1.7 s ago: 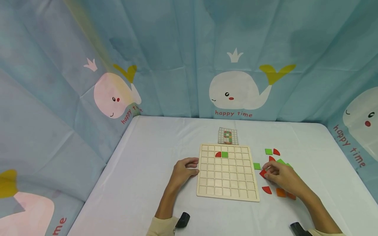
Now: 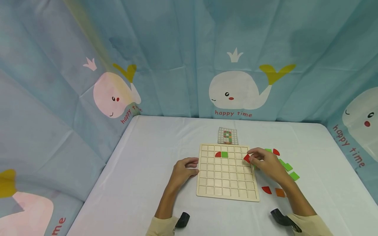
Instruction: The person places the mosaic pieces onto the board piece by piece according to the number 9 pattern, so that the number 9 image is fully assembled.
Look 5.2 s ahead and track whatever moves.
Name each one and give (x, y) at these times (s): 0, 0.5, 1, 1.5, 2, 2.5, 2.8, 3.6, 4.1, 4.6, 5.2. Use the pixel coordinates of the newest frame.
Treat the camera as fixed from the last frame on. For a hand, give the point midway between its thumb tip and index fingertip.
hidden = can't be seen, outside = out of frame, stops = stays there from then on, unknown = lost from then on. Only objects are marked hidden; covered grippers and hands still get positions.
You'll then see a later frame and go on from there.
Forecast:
red quarter-circle mosaic piece: (247, 158) (242, 156) (237, 154) (234, 153) (232, 155) stops
right hand: (246, 157) (241, 156) (236, 153) (233, 152) (230, 154) (229, 154) (229, 154) (231, 154) (239, 153) (255, 154) (276, 159)

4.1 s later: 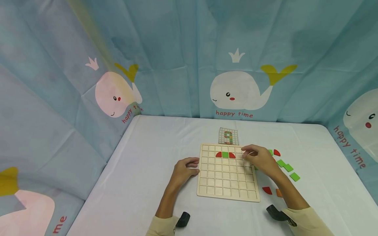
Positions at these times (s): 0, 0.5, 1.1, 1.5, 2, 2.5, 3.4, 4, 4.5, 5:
green square mosaic piece: (295, 177) (295, 177) (295, 177) (295, 177) (295, 177) (295, 176) (293, 175) (293, 176) (291, 176) (288, 172)
right hand: (240, 153) (256, 154) (277, 159) (288, 165) (294, 171) (294, 174) (294, 174) (293, 174) (291, 173) (288, 170)

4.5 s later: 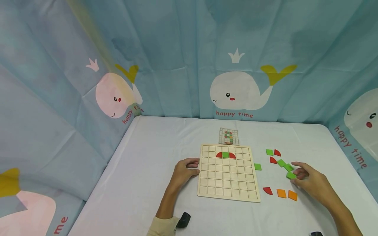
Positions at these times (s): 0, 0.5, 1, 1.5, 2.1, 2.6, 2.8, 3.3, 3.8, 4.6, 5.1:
green square mosaic piece: (291, 176) (288, 172) (282, 167) (271, 163) (256, 160) (243, 160) (238, 159) (228, 159) (223, 160) (219, 161) (219, 161)
right hand: (292, 174) (288, 170) (281, 165) (271, 161) (255, 158) (242, 157) (237, 157) (226, 157) (220, 158) (215, 160) (215, 161)

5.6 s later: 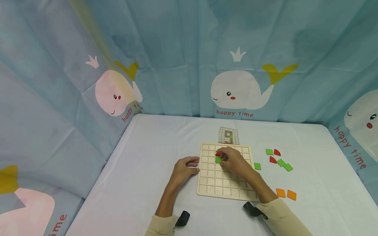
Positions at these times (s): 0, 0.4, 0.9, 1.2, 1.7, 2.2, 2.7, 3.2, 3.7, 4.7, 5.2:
right hand: (215, 159) (215, 159) (217, 160) (220, 157) (230, 155) (243, 155) (251, 157) (254, 160) (255, 163) (256, 164) (258, 163)

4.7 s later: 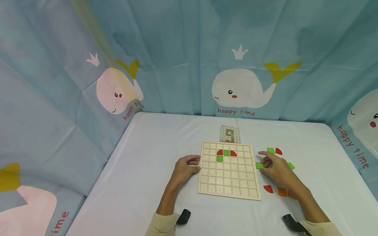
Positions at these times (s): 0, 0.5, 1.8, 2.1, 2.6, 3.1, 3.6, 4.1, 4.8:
green square mosaic piece: (259, 165) (261, 165) (247, 161) (242, 160) (238, 159) (235, 159) stops
right hand: (258, 163) (259, 162) (245, 158) (241, 157) (235, 157) (232, 157) stops

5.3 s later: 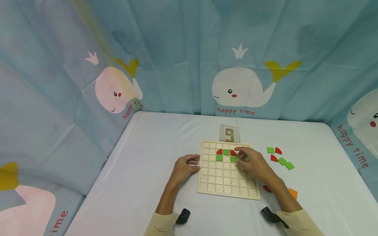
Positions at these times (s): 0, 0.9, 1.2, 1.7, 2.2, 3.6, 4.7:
red quarter-circle mosaic piece: (267, 188) (267, 188) (267, 188) (267, 188) (267, 188) (268, 184) (265, 179)
right hand: (233, 157) (252, 156) (256, 159) (262, 169) (265, 180) (263, 184) (261, 177)

